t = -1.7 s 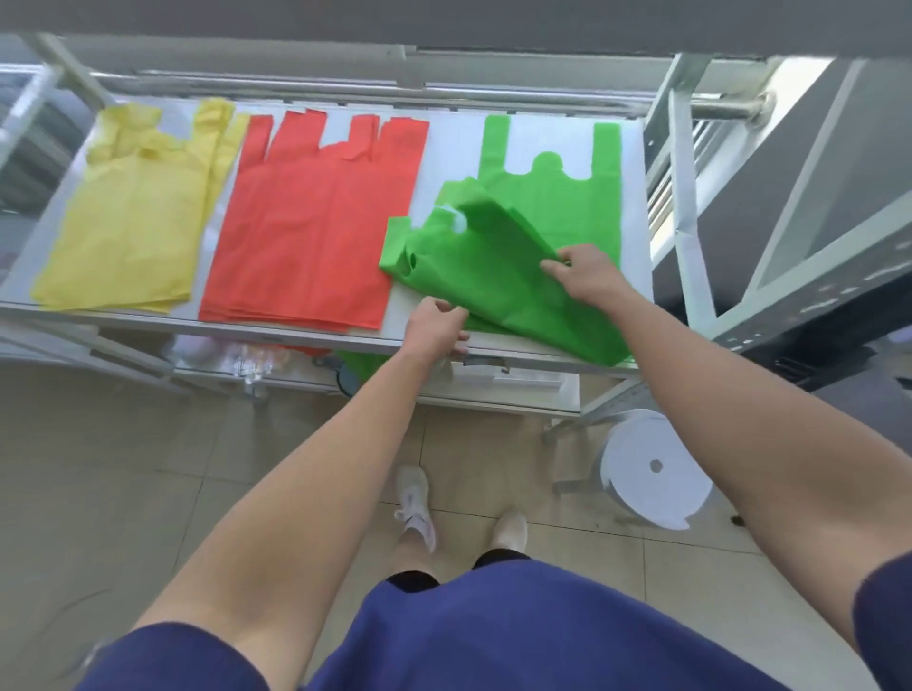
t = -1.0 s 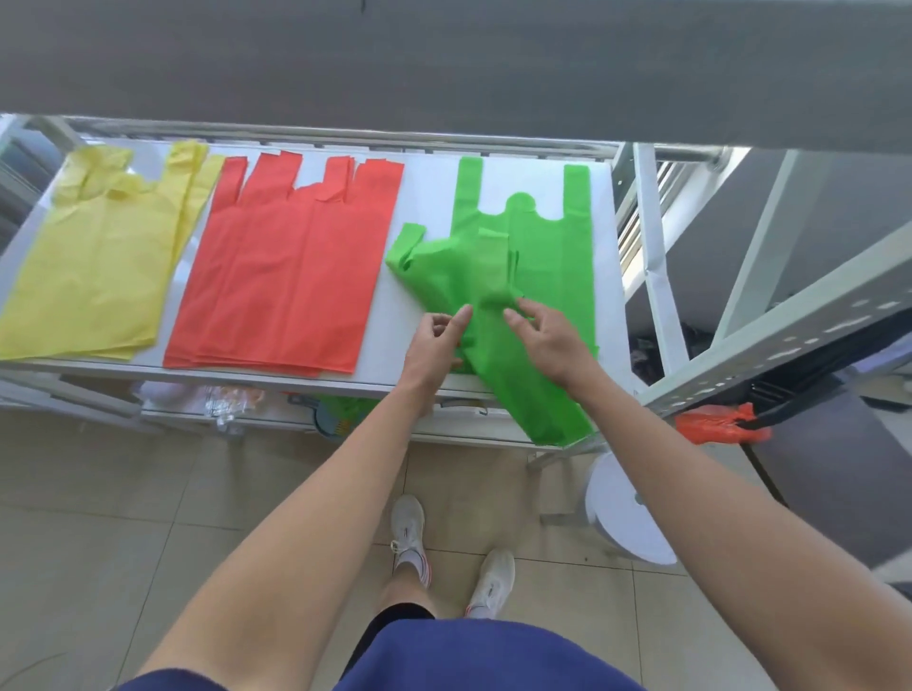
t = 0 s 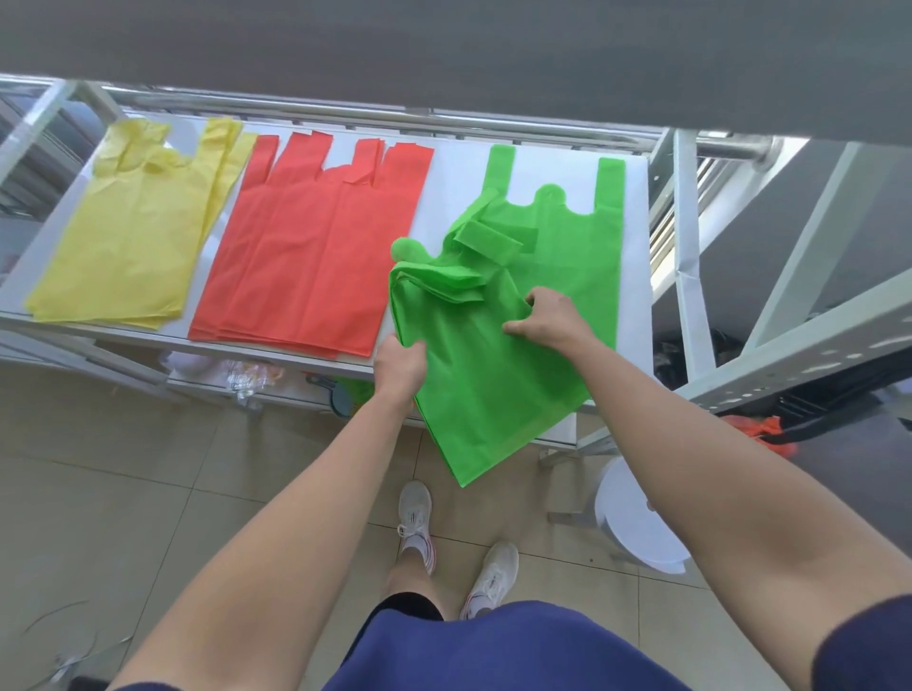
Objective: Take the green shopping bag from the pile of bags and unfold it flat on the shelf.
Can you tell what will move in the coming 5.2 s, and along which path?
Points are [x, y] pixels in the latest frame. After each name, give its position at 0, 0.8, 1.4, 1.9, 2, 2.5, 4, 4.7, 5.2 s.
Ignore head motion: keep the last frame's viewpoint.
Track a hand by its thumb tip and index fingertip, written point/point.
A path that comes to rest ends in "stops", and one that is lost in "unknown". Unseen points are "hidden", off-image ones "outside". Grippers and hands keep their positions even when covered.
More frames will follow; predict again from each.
green shopping bags: [482, 356] [526, 338] [527, 340] [550, 291] [549, 286] [543, 286] [523, 302] stops
left hand: [420, 343]/[417, 331] [471, 303]/[466, 307] [481, 237]/[478, 236] [499, 188]/[494, 198] [492, 192]/[487, 198] [484, 177]/[484, 187] [460, 337]/[443, 310] [548, 390]/[547, 374] [552, 406]/[558, 376]
right hand: [504, 327]/[529, 302] [572, 329]/[604, 313] [595, 253]/[605, 225] [607, 187]/[623, 198] [612, 183]/[632, 194] [612, 193]/[622, 206] [575, 342]/[601, 343] [599, 374]/[581, 379] [595, 393]/[600, 376]

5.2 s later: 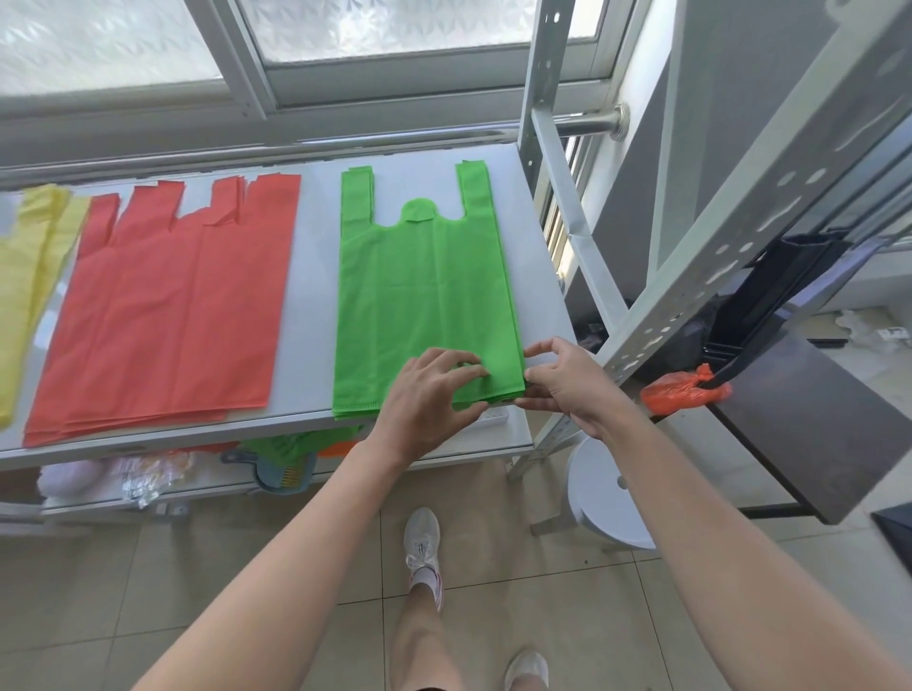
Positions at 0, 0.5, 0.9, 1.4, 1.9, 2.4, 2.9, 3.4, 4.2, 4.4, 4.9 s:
left hand: [484, 403]/[482, 369] [448, 365]/[451, 356] [475, 395]/[480, 366] [465, 387]/[471, 366] [441, 390]/[454, 368] [359, 394]/[372, 376] [351, 394]/[357, 380] [347, 393]/[357, 379] [349, 371]/[333, 354] [348, 371]/[328, 359] [349, 380]/[334, 370]
right hand: [524, 377]/[524, 358] [512, 354]/[519, 363] [520, 363]/[503, 365] [521, 371]/[505, 374] [495, 370]/[502, 372] [513, 360]/[513, 371] [516, 348]/[516, 365] [516, 345]/[525, 366] [511, 362]/[525, 354] [513, 364]/[525, 357] [510, 372]/[525, 364]

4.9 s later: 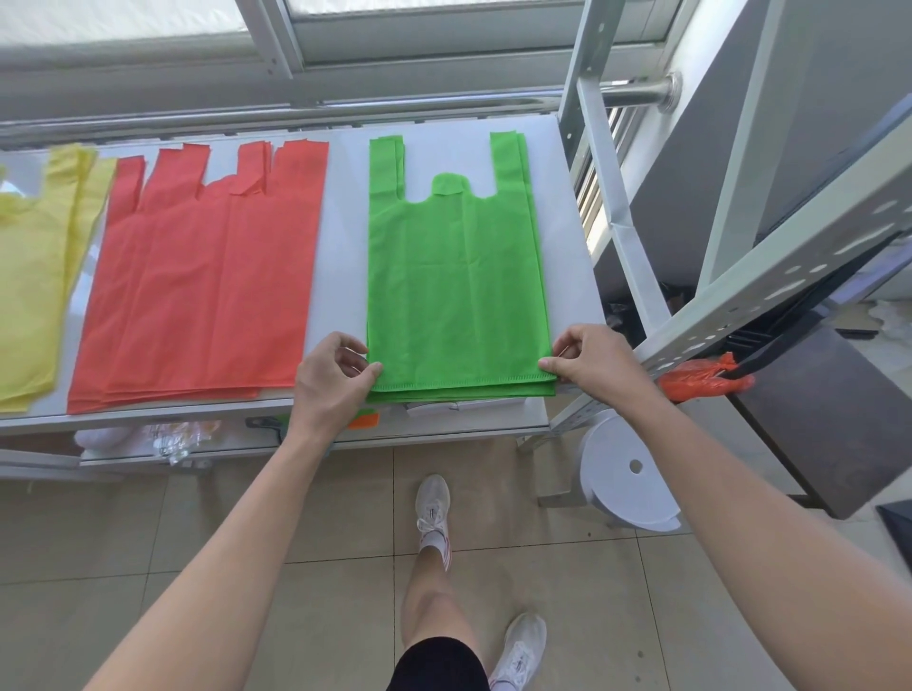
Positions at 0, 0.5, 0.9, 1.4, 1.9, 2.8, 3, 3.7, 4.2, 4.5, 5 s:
green shopping bags: [456, 281] [456, 280] [456, 276] [457, 265] [458, 282] [459, 291] [461, 290] [469, 298] [467, 289] [467, 285] [468, 295]
left hand: [379, 365]/[365, 354] [439, 394]/[445, 355] [434, 391]/[446, 353] [427, 354]/[433, 343] [362, 351]/[354, 343] [394, 364]/[349, 353] [406, 362]/[380, 367] [402, 179]/[411, 187] [408, 145]/[411, 145] [397, 126]/[402, 138] [417, 148]/[417, 148]
right hand: [540, 364]/[555, 357] [529, 391]/[522, 357] [539, 367]/[529, 355] [557, 342]/[559, 316] [546, 342]/[550, 333] [531, 337]/[567, 326] [521, 345]/[548, 347] [485, 172]/[514, 174] [497, 134]/[488, 142] [513, 114]/[498, 111] [502, 97]/[488, 132]

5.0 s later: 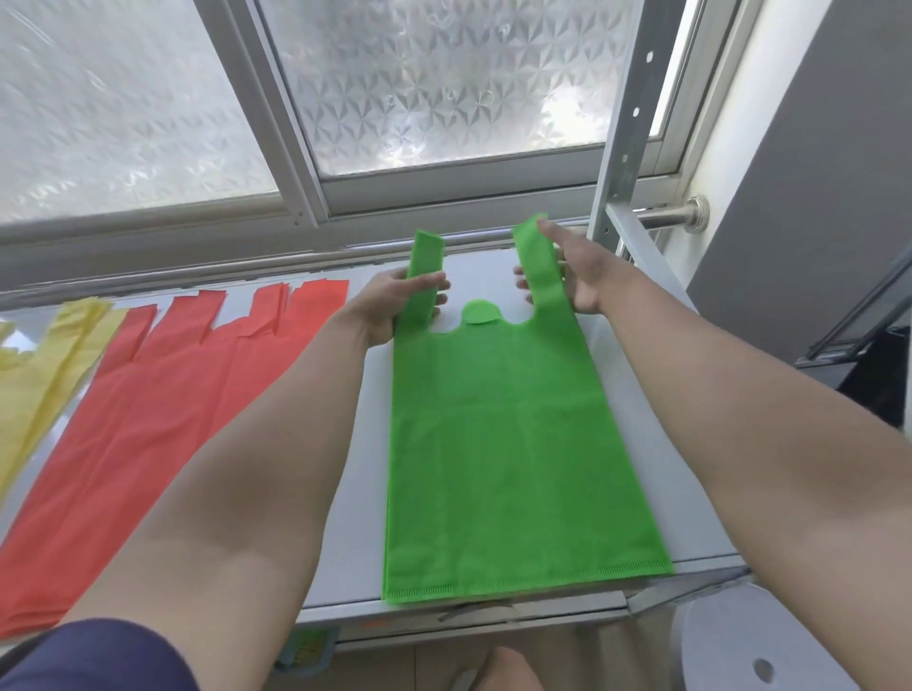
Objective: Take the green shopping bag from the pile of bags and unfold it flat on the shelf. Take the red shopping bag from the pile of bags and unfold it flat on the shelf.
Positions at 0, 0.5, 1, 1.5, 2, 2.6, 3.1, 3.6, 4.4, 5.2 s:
green shopping bags: [509, 439] [503, 433] [524, 414] stops
red shopping bags: [164, 435] [164, 435] [164, 435] [164, 435] [151, 456] [204, 482] [246, 481] [244, 490] [233, 483] [218, 494]
left hand: [443, 279]/[442, 280] [406, 447]/[398, 435] [415, 435]/[413, 432] [67, 631]/[80, 575] [87, 533]/[9, 509] [98, 564]/[64, 511] [178, 492]/[131, 467] [158, 486]/[150, 467] [142, 450]/[133, 407] [147, 481]/[116, 455]
right hand: [534, 223]/[520, 258] [612, 432]/[613, 413] [632, 413]/[638, 394] [388, 501]/[411, 432] [207, 504]/[314, 467] [290, 548]/[349, 493] [344, 448]/[366, 413] [334, 424]/[344, 442] [338, 444]/[355, 442] [305, 458]/[319, 430]

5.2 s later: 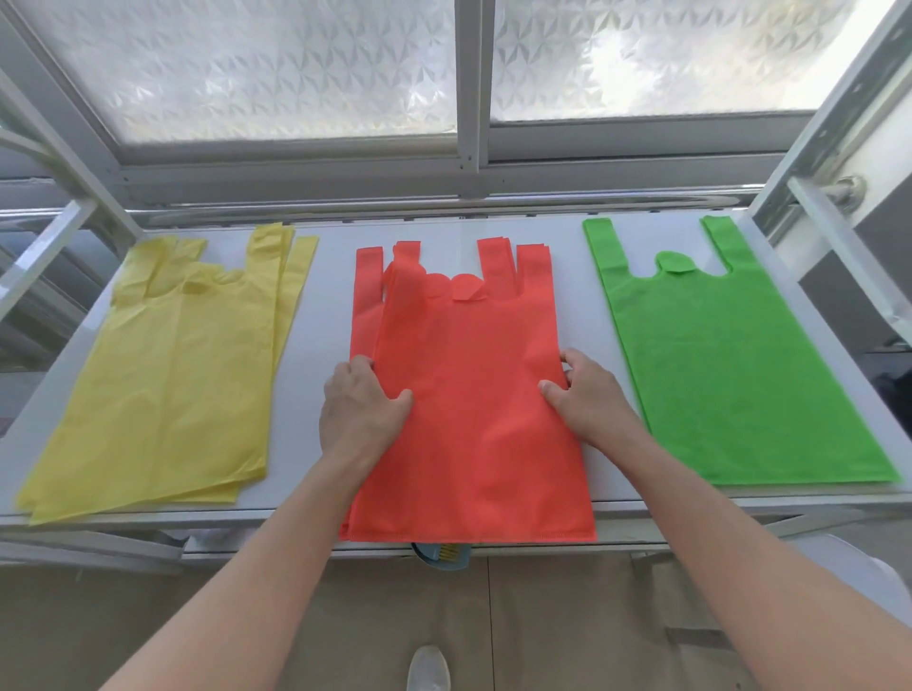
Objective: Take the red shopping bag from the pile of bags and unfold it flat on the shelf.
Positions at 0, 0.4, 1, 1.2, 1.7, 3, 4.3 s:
red shopping bags: [467, 406] [467, 403] [491, 414] [492, 430] [491, 434] [449, 396] [452, 382]
left hand: [407, 389]/[368, 365] [406, 390]/[371, 357] [432, 369]/[435, 370] [427, 377]/[426, 368] [436, 311]/[428, 304] [370, 225]/[375, 254] [378, 328]/[347, 316]
right hand: [543, 382]/[544, 361] [539, 383]/[550, 367] [553, 368]/[565, 371] [551, 391]/[571, 363] [563, 399]/[550, 380] [484, 228]/[480, 245] [514, 332]/[549, 347]

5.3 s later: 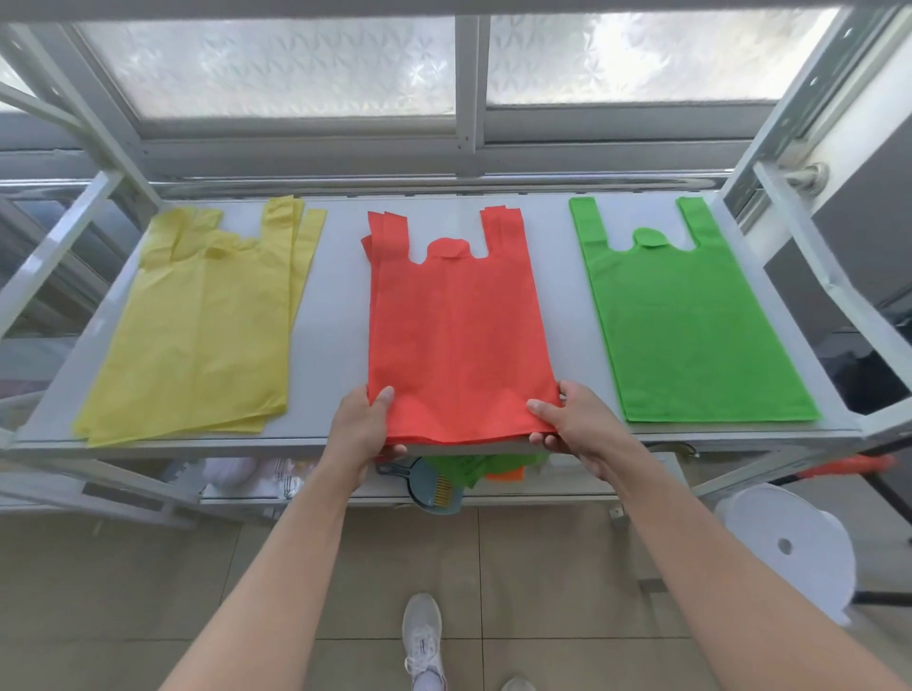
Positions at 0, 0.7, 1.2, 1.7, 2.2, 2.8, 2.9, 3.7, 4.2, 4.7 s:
red shopping bags: [459, 339] [465, 352] [466, 373] [469, 376] [466, 379] [470, 379] [470, 378] [471, 386] [463, 384] [463, 388]
left hand: [386, 385]/[392, 391] [417, 424]/[389, 405] [407, 304]/[363, 298] [381, 232]/[382, 223] [393, 245]/[386, 239] [419, 240]/[412, 234] [418, 232]/[417, 229] [424, 274]/[396, 268] [397, 243]/[401, 241] [406, 229]/[417, 231]
right hand: [531, 402]/[532, 398] [537, 419]/[535, 432] [532, 350]/[543, 341] [524, 263]/[518, 256] [524, 266]/[521, 259] [501, 251]/[512, 249] [501, 251]/[501, 250] [501, 233]/[492, 242] [502, 222]/[492, 233] [506, 205]/[499, 221]

